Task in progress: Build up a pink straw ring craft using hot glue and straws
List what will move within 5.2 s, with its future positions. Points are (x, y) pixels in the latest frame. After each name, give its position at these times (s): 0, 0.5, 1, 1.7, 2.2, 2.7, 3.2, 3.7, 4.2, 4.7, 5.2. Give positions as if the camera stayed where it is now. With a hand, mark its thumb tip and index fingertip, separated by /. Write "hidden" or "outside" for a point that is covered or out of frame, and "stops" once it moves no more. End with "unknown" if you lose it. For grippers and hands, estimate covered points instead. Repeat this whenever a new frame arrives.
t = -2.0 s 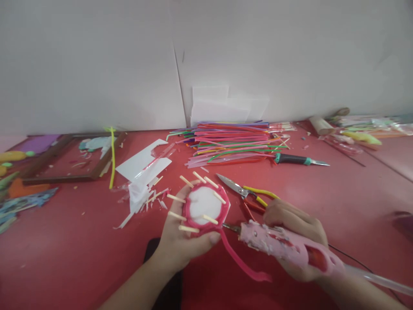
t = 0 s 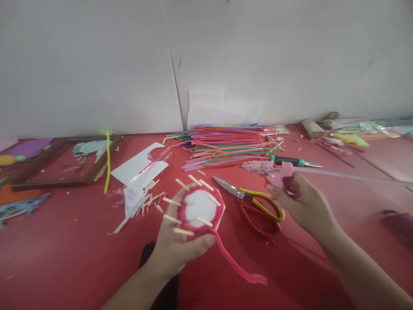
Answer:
pink ring craft with white base and wooden sticks: (200, 211) (199, 209) (204, 209) (216, 220) (207, 210) (211, 213) (220, 225) (222, 228) (222, 230) (225, 240) (230, 253)
pink hot glue gun: (277, 171) (276, 181) (283, 187) stops
left hand: (216, 233)/(191, 186) (214, 230)/(190, 185) (221, 222)/(193, 188) (231, 244)/(205, 193) (226, 225)/(196, 190) (227, 236)/(199, 193) (237, 263)/(214, 201) (237, 272)/(218, 198) (236, 273)/(219, 199) (236, 291)/(226, 207) outside/(233, 218)
right hand: (268, 187)/(279, 190) (284, 186)/(288, 198) (238, 249)/(239, 245) (252, 227)/(249, 232) (249, 232)/(246, 232) (254, 230)/(251, 234) (255, 232)/(254, 234) (254, 235)/(256, 239) (255, 236)/(254, 240) (255, 246)/(255, 243) (259, 259)/(265, 250)

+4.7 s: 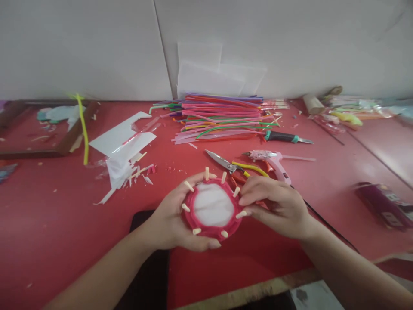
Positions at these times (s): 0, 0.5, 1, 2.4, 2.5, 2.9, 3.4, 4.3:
pink ring craft with white base and wooden sticks: (212, 208) (216, 218) (218, 223) (222, 236) (222, 236) (221, 235) (221, 236) (225, 236)
left hand: (219, 248)/(215, 178) (216, 264)/(221, 187) (217, 275)/(225, 191) (207, 293)/(234, 207) (206, 292)/(234, 212) (204, 289)/(234, 214) (201, 293)/(232, 202) (207, 295)/(237, 203)
right hand: (241, 211)/(241, 209) (243, 222)/(250, 214) (244, 227)/(243, 207) (247, 228)/(245, 210) (245, 227)/(240, 207) (245, 224)/(250, 212) (241, 221)/(244, 212) (243, 218)/(242, 208)

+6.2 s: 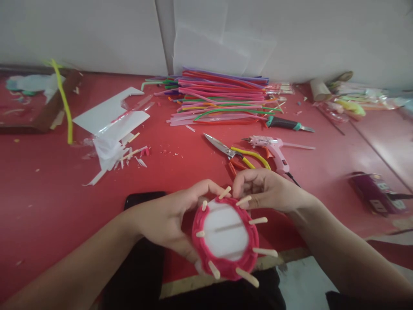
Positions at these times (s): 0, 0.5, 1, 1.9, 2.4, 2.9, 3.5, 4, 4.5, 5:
pink ring craft with white base and wooden sticks: (225, 234) (223, 197) (217, 197) (200, 170) (205, 172) (207, 179) (212, 165) (219, 156) (223, 154) (208, 173)
left hand: (200, 289)/(230, 207) (213, 245)/(225, 163) (220, 240)/(220, 154) (218, 197)/(193, 144) (220, 200)/(201, 152) (219, 215)/(208, 152) (215, 203)/(200, 137) (212, 181)/(211, 163) (182, 150)/(180, 147) (212, 208)/(199, 136)
right hand: (237, 208)/(236, 201) (240, 183)/(239, 177) (235, 181)/(237, 176) (232, 187)/(230, 185) (235, 186)/(231, 187) (231, 191)/(226, 189) (227, 190)/(225, 181) (230, 181)/(231, 173) (232, 184)/(232, 178) (225, 197)/(223, 192)

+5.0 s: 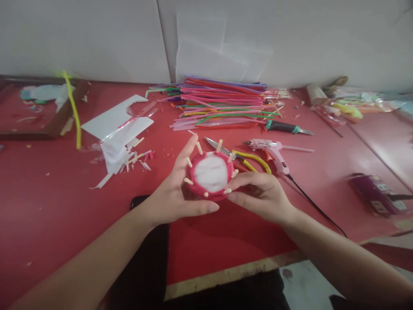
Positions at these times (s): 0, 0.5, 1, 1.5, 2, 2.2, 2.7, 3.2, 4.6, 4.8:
left hand: (215, 208)/(202, 140) (219, 193)/(202, 150) (221, 199)/(212, 157) (220, 206)/(216, 160) (219, 205)/(214, 155) (220, 207)/(217, 157) (225, 212)/(208, 148) (225, 205)/(211, 151) (225, 216)/(209, 147) (223, 206)/(208, 145)
right hand: (227, 198)/(225, 192) (224, 186)/(228, 189) (230, 190)/(234, 199) (230, 194)/(231, 198) (228, 193)/(234, 195) (228, 200)/(226, 194) (227, 193)/(220, 190) (225, 199)/(218, 192) (227, 195)/(219, 191) (229, 191)/(225, 186)

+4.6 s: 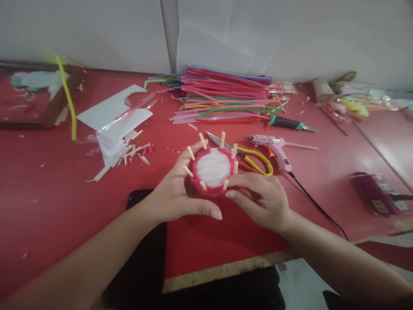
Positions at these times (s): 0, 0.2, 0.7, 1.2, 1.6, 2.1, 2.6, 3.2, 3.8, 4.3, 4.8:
pink ring craft with white base and wooden sticks: (213, 171) (215, 167) (236, 147) (244, 142) (232, 153) (214, 163) (217, 169) (203, 159) (200, 156) (199, 155) (196, 154)
left hand: (224, 213)/(210, 141) (224, 202)/(208, 139) (197, 156)/(198, 150) (211, 205)/(207, 211) (242, 193)/(211, 132) (229, 194)/(203, 139) (229, 199)/(210, 148) (219, 181)/(194, 143) (219, 177)/(191, 138) (218, 177)/(189, 137) (215, 178)/(188, 136)
right hand: (227, 191)/(220, 187) (230, 187)/(226, 182) (258, 156)/(254, 151) (265, 152)/(259, 146) (244, 174)/(244, 169) (231, 187)/(222, 183) (233, 193)/(223, 190) (239, 183)/(236, 183) (254, 174)/(247, 165) (278, 158)/(287, 162) unknown

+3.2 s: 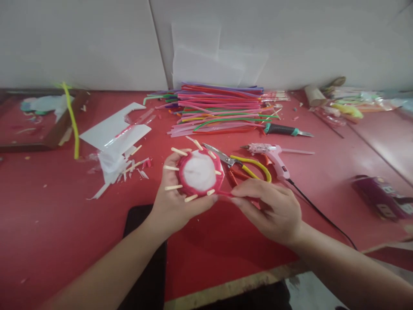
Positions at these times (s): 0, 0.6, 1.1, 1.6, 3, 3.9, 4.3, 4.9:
pink ring craft with white base and wooden sticks: (200, 173) (197, 171) (195, 170) stops
pink hot glue gun: (273, 153) (273, 153) (275, 153) hidden (274, 200) (274, 199) (276, 197) (280, 191)
left hand: (217, 195)/(191, 158) (216, 191)/(188, 153) (215, 191)/(186, 153) (212, 192)/(185, 152) (210, 193)/(181, 145) stops
right hand: (237, 196)/(232, 197) (250, 187)/(243, 178) (276, 165)/(286, 169) unknown

